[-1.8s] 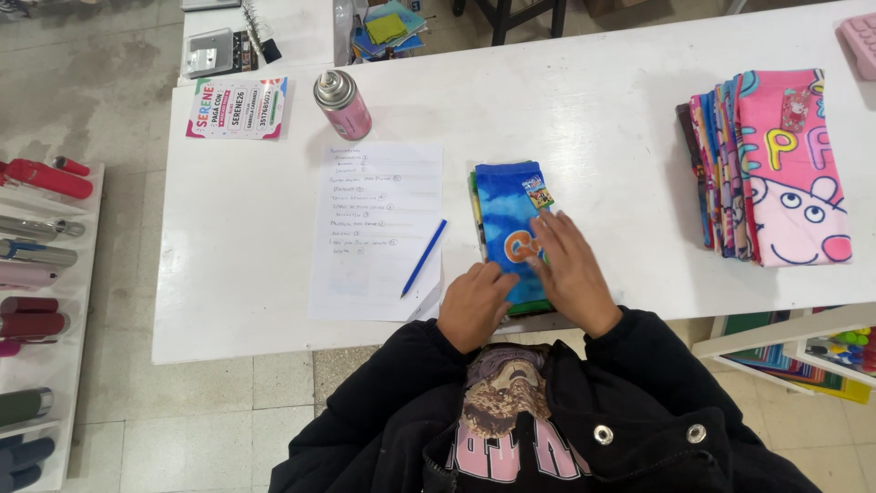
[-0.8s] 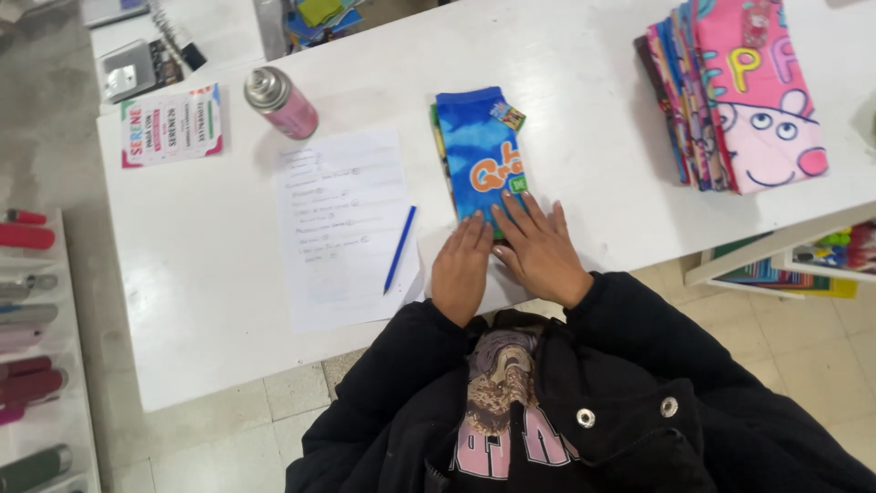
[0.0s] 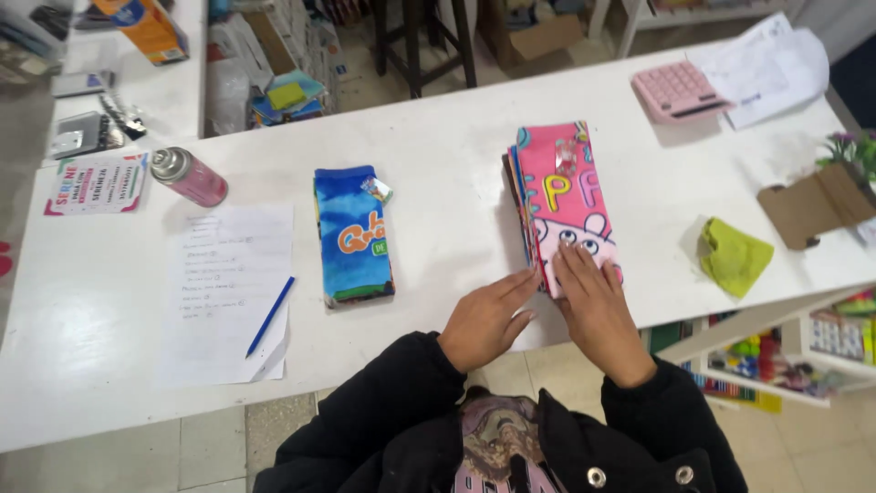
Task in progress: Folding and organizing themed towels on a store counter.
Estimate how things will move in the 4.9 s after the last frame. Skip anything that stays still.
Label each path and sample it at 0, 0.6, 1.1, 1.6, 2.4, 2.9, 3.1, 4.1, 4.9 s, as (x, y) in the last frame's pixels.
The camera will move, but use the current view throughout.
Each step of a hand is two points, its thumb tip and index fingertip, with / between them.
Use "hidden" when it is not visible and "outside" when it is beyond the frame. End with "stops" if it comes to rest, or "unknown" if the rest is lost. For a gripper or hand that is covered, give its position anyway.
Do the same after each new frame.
pink Peppa Pig towel: (568, 205) (456, 292) (369, 363) (344, 367) (343, 380) (289, 275) (301, 290) (320, 305) (269, 298)
left hand: (529, 316)/(535, 276) (453, 296)/(461, 275) (349, 368)/(378, 322) (334, 349)/(355, 350) (332, 370)/(356, 319) (178, 299)/(171, 263) (197, 320)/(201, 290) (252, 307)/(231, 299) (150, 315)/(118, 318)
right hand: (561, 300)/(558, 252) (464, 373)/(449, 345) (397, 352)/(388, 335) (349, 369)/(353, 331) (364, 390)/(352, 367) (420, 321)/(409, 311) (442, 302)/(424, 297) (420, 316)/(424, 298) (408, 311)/(406, 294)

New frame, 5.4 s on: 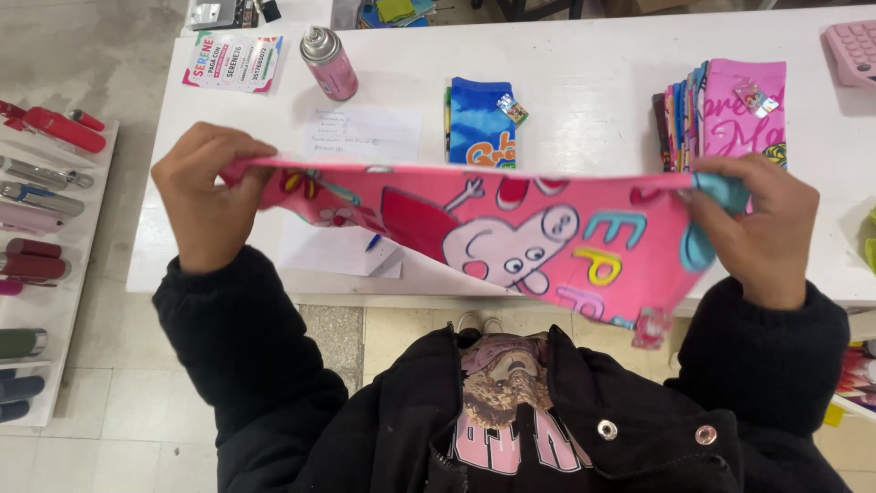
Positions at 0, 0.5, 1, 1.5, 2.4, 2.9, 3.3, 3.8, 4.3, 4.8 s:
pink Peppa Pig towel: (486, 233) (497, 131) (475, 186) (480, 182) (487, 193) (483, 204) (479, 210) stops
left hand: (260, 166)/(267, 158) (258, 172)/(251, 174) (318, 218)/(320, 210) (339, 187)/(332, 184) (416, 153)/(422, 124) (361, 172)/(359, 163) (352, 220)/(354, 217) (419, 211)/(432, 190) (448, 234)/(427, 190) (409, 213)/(408, 185)
right hand: (683, 203)/(692, 187) (741, 194)/(731, 185) (632, 219)/(631, 198) (622, 182)/(636, 161) (564, 153)/(562, 123) (591, 168)/(590, 165) (605, 220)/(596, 207) (571, 226)/(568, 193) (545, 213)/(570, 171) (493, 270)/(497, 222)

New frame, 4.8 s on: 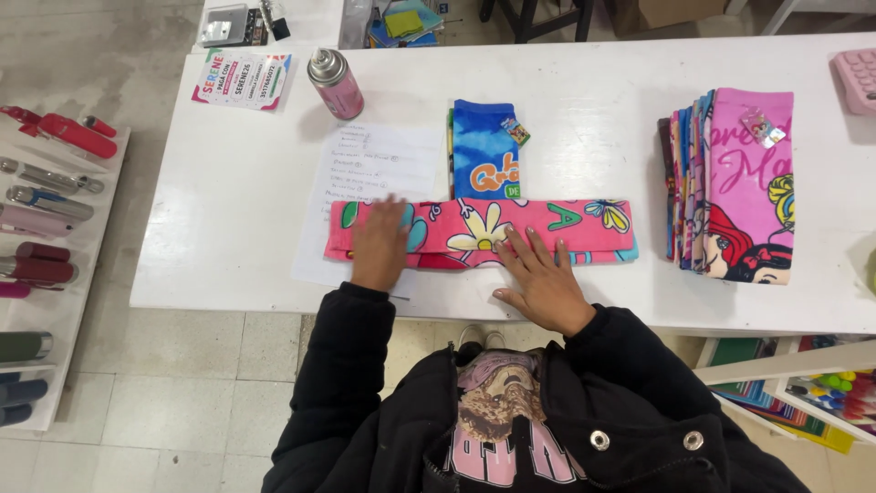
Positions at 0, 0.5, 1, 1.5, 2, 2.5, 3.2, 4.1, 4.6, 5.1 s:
pink Peppa Pig towel: (480, 231) (480, 230) (475, 230) (566, 206) (561, 228) (545, 232) (522, 210) (524, 230) (531, 233) (530, 243)
left hand: (414, 233)/(414, 205) (362, 235)/(328, 223) (342, 225)/(339, 209) (512, 222)/(526, 179) (493, 235)/(490, 191) (482, 233)/(467, 194) (502, 217)/(508, 186) (489, 212)/(519, 209) (494, 222)/(523, 213) (490, 227)/(524, 218)
right hand: (497, 291)/(501, 243) (499, 293)/(503, 244) (502, 292)/(503, 242) (579, 222)/(579, 215) (610, 233)/(613, 227) (607, 233)/(637, 210) (582, 260)/(623, 203) (546, 247)/(555, 232) (543, 250)/(581, 217) (534, 254)/(564, 200)

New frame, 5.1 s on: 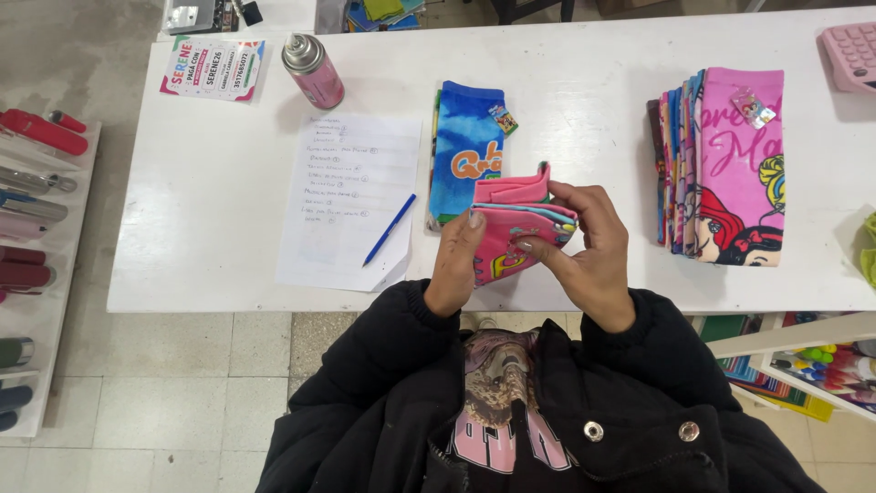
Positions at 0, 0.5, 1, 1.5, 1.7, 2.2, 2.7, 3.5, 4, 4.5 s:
pink Peppa Pig towel: (517, 229) (526, 240) (521, 267) (493, 162) (482, 158) (480, 144) (479, 147) (475, 143) (468, 138) (467, 169)
left hand: (477, 213)/(511, 203) (453, 211)/(500, 203) (512, 282)/(522, 264) (469, 231)/(462, 200) (455, 214)/(435, 182) (482, 205)/(479, 163) (509, 227)/(501, 177) (503, 223)/(499, 179) (494, 219)/(491, 169) (596, 254)/(612, 198)
right hand: (522, 240)/(551, 183) (540, 244)/(564, 236) (534, 289)/(554, 257) (523, 99)/(517, 87) (505, 94)/(504, 81) (490, 95)/(501, 57) (446, 144)/(442, 110) (454, 148)/(448, 113) (482, 244)/(498, 196) (597, 241)/(638, 186)

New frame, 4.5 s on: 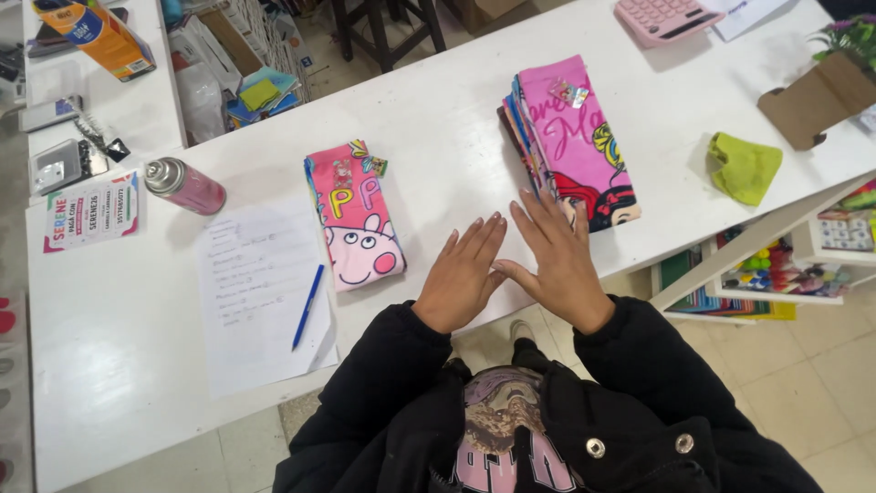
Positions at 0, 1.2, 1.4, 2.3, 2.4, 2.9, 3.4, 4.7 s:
pink Disney princess towel: (580, 144) (598, 180) (531, 272) (405, 302) (398, 304) (398, 297) (416, 328) (381, 293)
left hand: (504, 276)/(500, 221) (562, 291)/(582, 253) (493, 272)/(545, 248) (461, 345)/(456, 329) (463, 356)/(456, 317) (441, 340)/(441, 330) (363, 325)/(360, 309) (238, 305)/(212, 286)
right hand: (498, 265)/(516, 206) (616, 255)/(604, 227) (575, 352)/(557, 333) (434, 338)/(428, 275) (432, 330)/(426, 281) (430, 334)/(419, 279) (473, 255)/(455, 255) (497, 238)/(489, 257)

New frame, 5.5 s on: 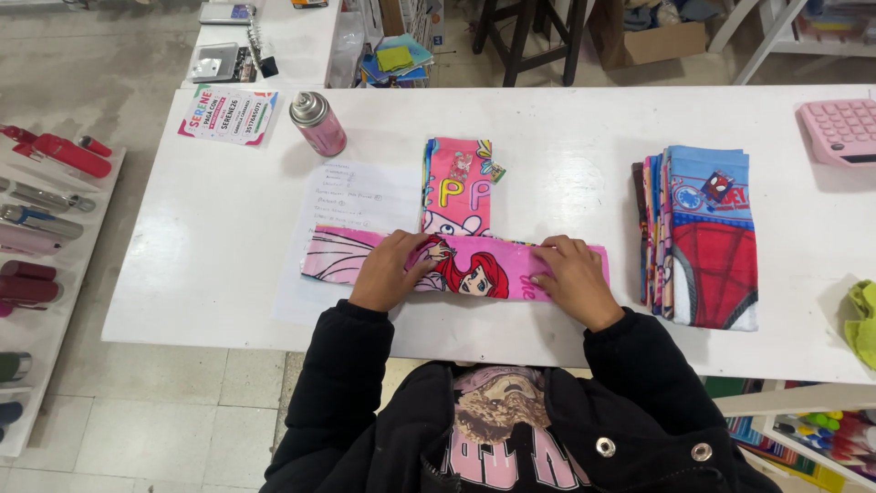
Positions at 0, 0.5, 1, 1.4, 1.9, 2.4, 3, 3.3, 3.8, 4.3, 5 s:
pink Disney princess towel: (458, 267) (461, 266) (457, 273) (453, 264) (475, 262) (490, 252) (491, 252) (512, 145) (483, 226) (488, 203) (487, 207)
left hand: (430, 264)/(425, 239) (444, 269)/(451, 235) (443, 266)/(453, 252) (405, 277)/(403, 264) (331, 261)/(298, 274) (327, 230)/(322, 211) (297, 207)/(272, 204) (286, 122)/(281, 111) (339, 279)/(330, 272) (329, 218)/(321, 214) (354, 207)/(350, 184)
right hand: (535, 281)/(534, 251) (530, 283)/(535, 265) (526, 282)/(531, 271) (547, 269)/(557, 254) (624, 250)/(649, 245) (660, 245)/(657, 226) (704, 219)/(705, 200) (799, 158)/(795, 152) (629, 302)/(619, 289) (655, 236)/(663, 227) (612, 219)/(627, 187)

